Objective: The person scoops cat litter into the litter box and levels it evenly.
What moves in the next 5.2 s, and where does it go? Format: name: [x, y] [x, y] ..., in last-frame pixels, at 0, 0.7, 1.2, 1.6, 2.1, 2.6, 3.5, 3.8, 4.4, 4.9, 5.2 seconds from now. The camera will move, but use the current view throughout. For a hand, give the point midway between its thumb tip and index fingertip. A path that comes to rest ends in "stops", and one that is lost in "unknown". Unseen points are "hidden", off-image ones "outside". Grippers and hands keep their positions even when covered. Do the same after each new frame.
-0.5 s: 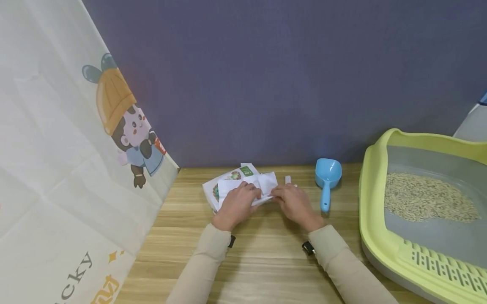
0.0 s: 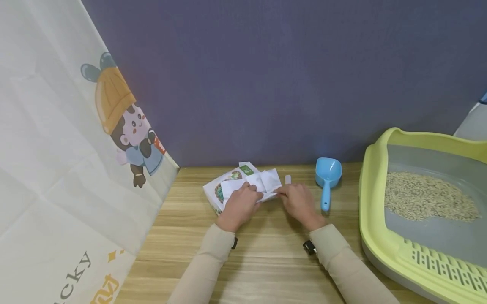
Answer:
white sealing clip: [288, 189] [288, 189] [288, 194] [289, 195] [292, 197] [293, 203] [292, 207] [293, 206] [286, 209] [285, 201] [280, 198]
right hand: [278, 194] [288, 186] [297, 191] [295, 196] [299, 193] [302, 204] [298, 199] [300, 204] [292, 209] [293, 200] [292, 198]

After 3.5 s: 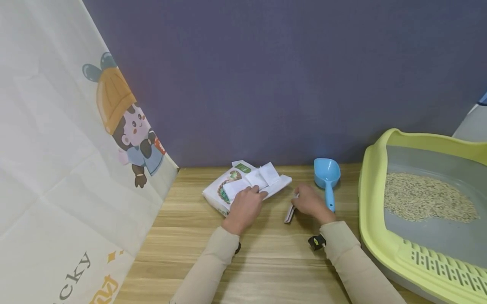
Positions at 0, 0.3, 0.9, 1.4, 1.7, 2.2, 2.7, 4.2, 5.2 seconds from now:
white sealing clip: [292, 208] [293, 206] [287, 209] [285, 201] [280, 198] [277, 197] [277, 195] [273, 196] [272, 196]
left hand: [266, 197] [265, 197] [266, 197] [266, 198] [265, 198] [265, 200] [263, 204] [259, 211] [261, 211]
right hand: [298, 199] [300, 205] [292, 210] [293, 201] [292, 199] [288, 200] [289, 198] [282, 200] [280, 201]

